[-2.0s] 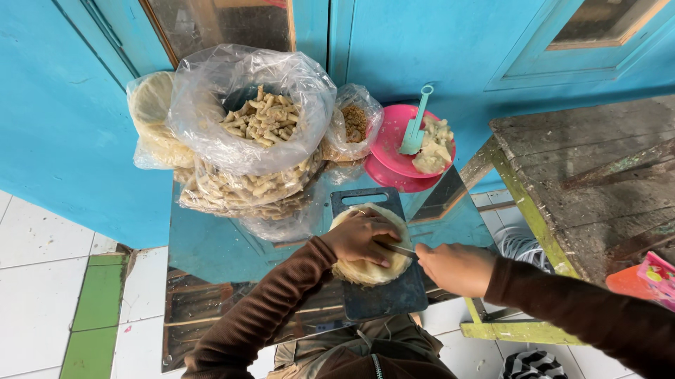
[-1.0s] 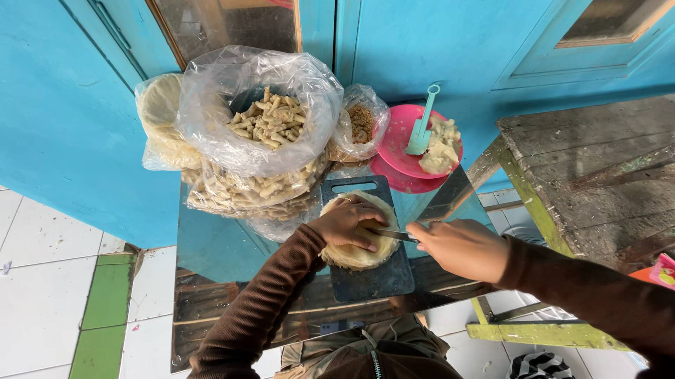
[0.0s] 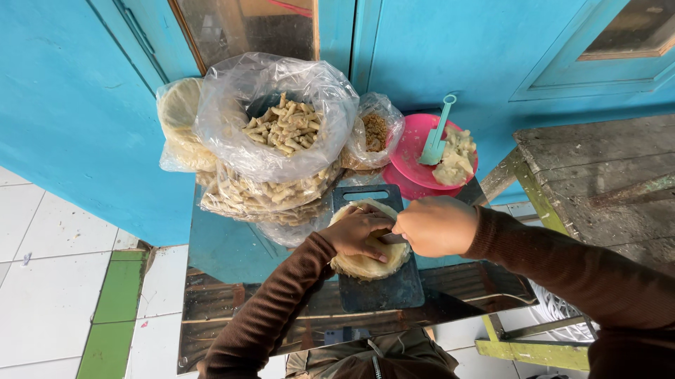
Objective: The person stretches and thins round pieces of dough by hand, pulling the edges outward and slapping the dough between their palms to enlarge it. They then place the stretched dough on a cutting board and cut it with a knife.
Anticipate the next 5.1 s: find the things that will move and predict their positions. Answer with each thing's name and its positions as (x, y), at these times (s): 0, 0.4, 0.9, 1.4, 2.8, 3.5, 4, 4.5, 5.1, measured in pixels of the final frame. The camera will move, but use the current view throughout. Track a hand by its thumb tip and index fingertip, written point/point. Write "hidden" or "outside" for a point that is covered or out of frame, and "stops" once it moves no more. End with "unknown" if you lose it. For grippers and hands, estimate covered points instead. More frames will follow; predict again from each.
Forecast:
kitchen knife: (392, 238) (414, 251) (418, 258) (407, 261) (408, 261) (404, 258) (410, 269) (405, 263) (418, 274)
left hand: (385, 266)/(398, 229) (389, 266)/(395, 238) (391, 271)/(395, 241) (386, 270)/(388, 241) (381, 263)/(384, 234) stops
right hand: (409, 234)/(398, 234) (433, 263)/(445, 255) (438, 274)/(452, 266) (424, 277)/(438, 276) (423, 279)/(436, 276) (417, 277)/(430, 274) (422, 287)/(431, 277) (417, 282)/(429, 277) (436, 295)/(450, 295)

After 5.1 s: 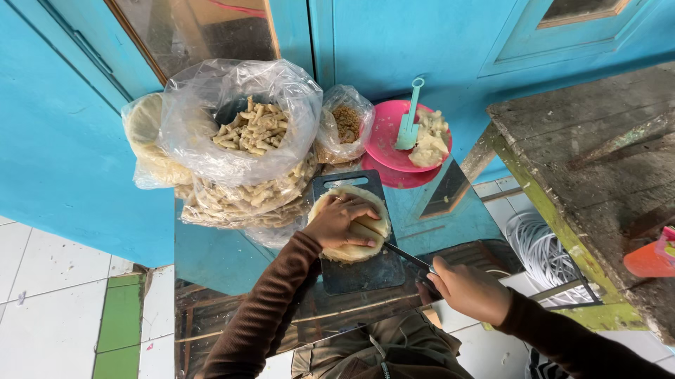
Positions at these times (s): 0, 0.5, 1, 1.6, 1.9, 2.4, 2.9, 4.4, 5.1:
kitchen knife: (411, 259) (410, 258) (408, 260) (415, 269) (435, 246) (405, 247) (388, 255) (400, 266) (429, 219)
dark cutting board: (356, 232) (356, 232) (356, 232) (356, 232) (356, 232) (348, 234) (350, 236) (350, 236) (356, 261)
round stack of dough sheets: (349, 223) (347, 221) (346, 221) (346, 220) (346, 222) (341, 224) (343, 224) (343, 224) (353, 249)
left hand: (373, 249)/(373, 221) (359, 251)/(374, 232) (353, 260)/(367, 253) (352, 255)/(366, 238) (358, 257)/(366, 236) (344, 259)/(349, 247) (349, 259)/(355, 247) (345, 254)/(348, 243) (350, 291)/(359, 287)
right hand: (431, 277)/(444, 275) (429, 273)/(439, 276) (429, 276)/(439, 278) (437, 289)/(448, 285) (462, 271)/(472, 267) (425, 265)/(438, 267) (407, 275)/(419, 276) (415, 286)/(429, 283) (448, 239)/(459, 239)

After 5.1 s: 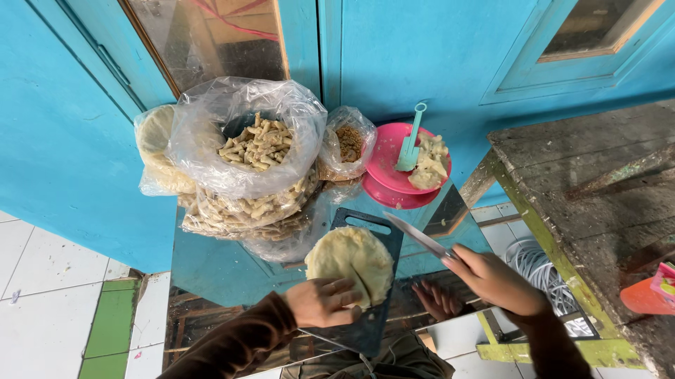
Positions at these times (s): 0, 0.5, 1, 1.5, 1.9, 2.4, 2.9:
kitchen knife: (426, 241) (412, 241) (446, 263) (448, 263) (430, 279) (442, 283) (388, 239)
dark cutting board: (351, 279) (336, 281) (359, 270) (360, 259) (337, 244) stops
round stack of dough sheets: (349, 266) (337, 268) (360, 258) (361, 249) (343, 235) stops
left hand: (344, 310)/(354, 305) (336, 350)/(315, 304) (324, 327)/(331, 276) (337, 324)/(322, 262) (292, 280)/(295, 233) (352, 250)/(328, 213) (360, 260)/(321, 207)
right hand: (444, 262)/(456, 262) (427, 252)/(440, 251) (470, 276)/(493, 279) (469, 273)/(491, 284) (452, 288)/(467, 305) (464, 294)/(485, 300) (411, 251)/(426, 246)

